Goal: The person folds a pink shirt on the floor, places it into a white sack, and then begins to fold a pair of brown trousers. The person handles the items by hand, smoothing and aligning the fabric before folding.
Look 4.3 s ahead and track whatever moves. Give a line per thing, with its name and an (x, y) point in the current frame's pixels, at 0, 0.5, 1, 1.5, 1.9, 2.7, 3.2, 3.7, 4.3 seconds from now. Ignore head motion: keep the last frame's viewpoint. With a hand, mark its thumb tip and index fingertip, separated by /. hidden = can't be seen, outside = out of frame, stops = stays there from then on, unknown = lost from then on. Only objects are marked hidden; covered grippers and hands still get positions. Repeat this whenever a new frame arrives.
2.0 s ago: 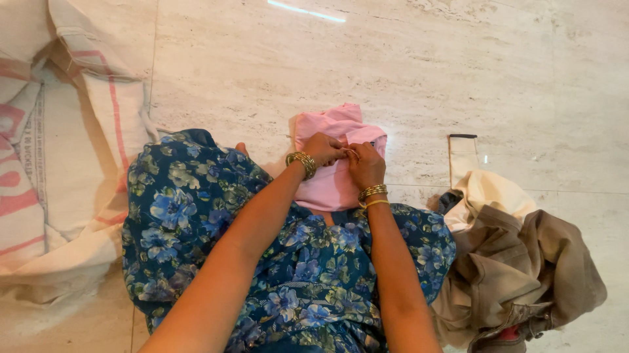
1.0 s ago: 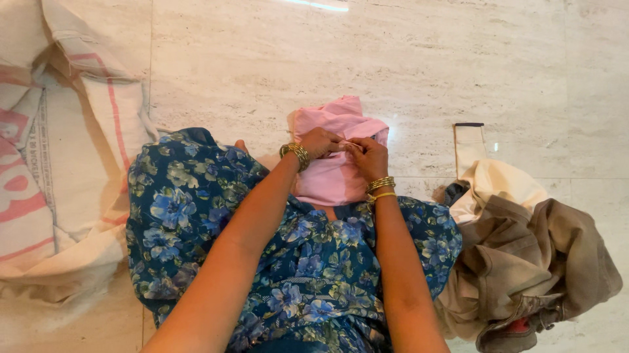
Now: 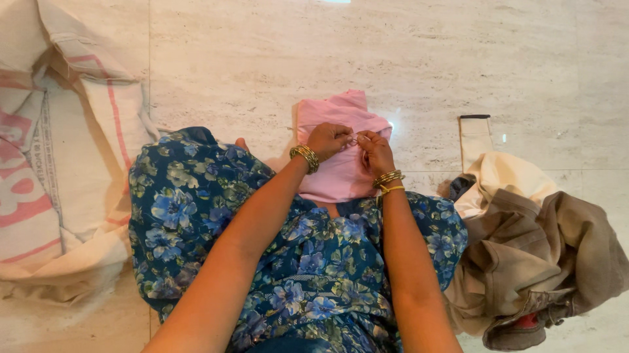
pink collared shirt: (342, 148) (340, 150) (340, 149) (339, 151) (338, 149) (331, 146) (330, 156) (347, 189) (344, 201)
left hand: (351, 138)/(352, 135) (345, 137)/(348, 139) (344, 133)/(348, 136) (342, 133)/(344, 134) (349, 141)/(355, 122) (344, 151)/(326, 119) (321, 155)/(308, 134) (325, 171)/(315, 163) (322, 192)/(310, 190)
right hand: (361, 136)/(356, 138) (356, 135)/(362, 129) (351, 138)/(355, 139) (355, 138)/(361, 137) (345, 151)/(352, 125) (365, 154)/(388, 131) (366, 177)/(373, 160) (375, 193)/(378, 195) (365, 212)/(364, 198)

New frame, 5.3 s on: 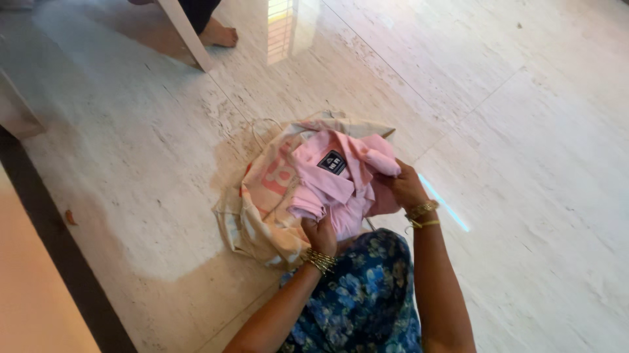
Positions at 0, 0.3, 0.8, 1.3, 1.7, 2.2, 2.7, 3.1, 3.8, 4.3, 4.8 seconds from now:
pink collared shirt: (342, 182) (301, 150) (291, 152) (278, 125) (285, 129) (286, 139) (309, 134) (319, 131) (304, 118) (322, 126) (350, 161)
white sack with red print: (300, 186) (300, 186) (300, 186) (300, 186) (300, 186) (269, 162) (271, 160) (269, 159) (282, 152) stops
left hand: (330, 206)/(331, 212) (299, 182)/(296, 179) (271, 189)/(271, 190) (226, 167)/(224, 160) (281, 154)/(270, 138) (268, 151)/(262, 138) (306, 170)/(310, 151) (296, 165)/(294, 142) (274, 153)/(264, 139) (283, 153)/(274, 137) (298, 168)/(293, 154)
right hand: (377, 178)/(377, 164) (328, 151)/(326, 142) (327, 137)/(326, 137) (300, 136)/(300, 132) (280, 170)/(278, 162) (272, 204)/(266, 194) (290, 208)/(292, 208) (290, 209)/(292, 209) (276, 154)/(284, 130) (304, 161)/(305, 154) (464, 347)/(481, 343)

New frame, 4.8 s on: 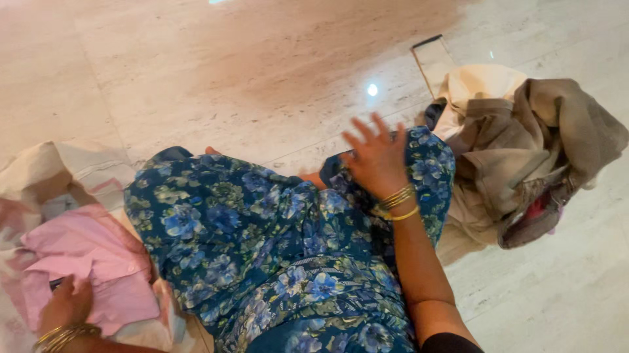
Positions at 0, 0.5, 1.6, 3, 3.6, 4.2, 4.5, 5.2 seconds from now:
brown trousers: (531, 157) (538, 139) (463, 120) (298, 105) (300, 98) (303, 100) (302, 107) (310, 115)
left hand: (84, 274)/(59, 271) (272, 126)/(271, 110) (308, 172)/(310, 141) (225, 139)/(244, 134) (277, 147)/(272, 145) (259, 125)/(270, 121) (264, 133)/(273, 132) (282, 147)/(285, 148)
right hand: (346, 161)/(349, 140) (505, 169)/(561, 171) (362, 61)/(371, 33) (308, 164)/(309, 154) (279, 185)/(281, 164) (318, 152)/(319, 124) (318, 142)/(316, 126) (327, 150)/(336, 132)

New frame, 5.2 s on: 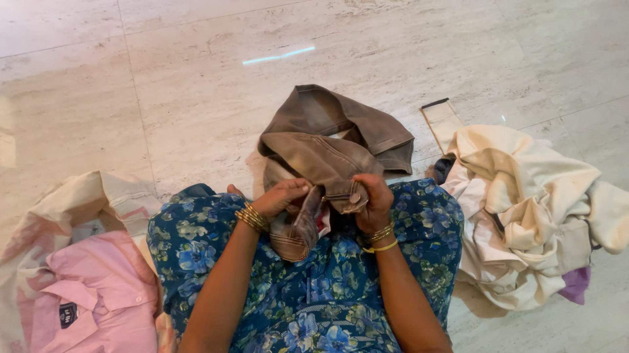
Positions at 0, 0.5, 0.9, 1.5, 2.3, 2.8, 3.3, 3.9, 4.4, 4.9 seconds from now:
brown trousers: (329, 159) (335, 151) (331, 144) (317, 144) (310, 144) (312, 143) (317, 143) (320, 143) (324, 145) (323, 137)
left hand: (308, 188)/(312, 190) (296, 219)/(294, 211) (275, 173)/(276, 164) (295, 188)/(293, 179) (298, 196)/(306, 188) (298, 195)/(304, 185) (298, 196)/(303, 184) (295, 203)/(301, 196) (298, 192)/(298, 182) (299, 203)/(304, 184)
right hand: (348, 192)/(356, 175) (347, 190)/(336, 184) (315, 222)/(310, 206) (306, 202)/(300, 193) (301, 196)/(299, 192) (308, 192)/(302, 188) (308, 196)/(301, 188) (303, 210)/(301, 207) (305, 198)/(315, 201) (310, 195)/(318, 198)

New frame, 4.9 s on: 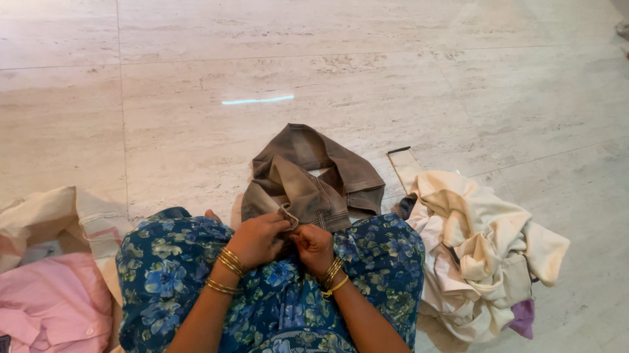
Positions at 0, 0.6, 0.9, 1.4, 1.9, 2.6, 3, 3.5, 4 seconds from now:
left hand: (283, 242)/(288, 224) (296, 234)/(292, 219) (295, 235)/(295, 225) (290, 228)/(293, 220) (277, 224)/(283, 219) (247, 206)/(253, 200) (284, 226)/(282, 218) (296, 226)/(293, 218) (289, 225)/(286, 217)
right hand: (293, 235)/(300, 239) (305, 230)/(320, 238) (302, 228)/(314, 235) (295, 239)/(294, 214) (293, 246)/(291, 233) (306, 217)/(300, 230) (301, 227)/(300, 225) (301, 227)/(307, 227) (297, 224)/(299, 221)

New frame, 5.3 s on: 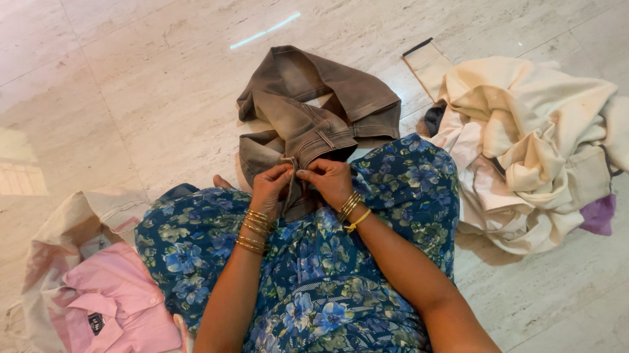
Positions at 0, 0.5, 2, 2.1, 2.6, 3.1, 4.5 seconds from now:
brown trousers: (314, 120) (318, 120) (314, 121) (314, 121) (309, 115) (313, 118) (302, 121)
left hand: (290, 172)/(293, 167) (294, 175)/(297, 173) (299, 176)/(298, 173) (299, 174)/(298, 171) (302, 172)/(295, 162) (294, 167)/(291, 166) (322, 193)/(317, 154)
right hand: (300, 172)/(305, 172) (297, 177)/(307, 177) (311, 179)/(315, 177) (313, 178)/(316, 175) (308, 168)/(304, 168) (303, 168)/(300, 164) (337, 180)/(341, 171)

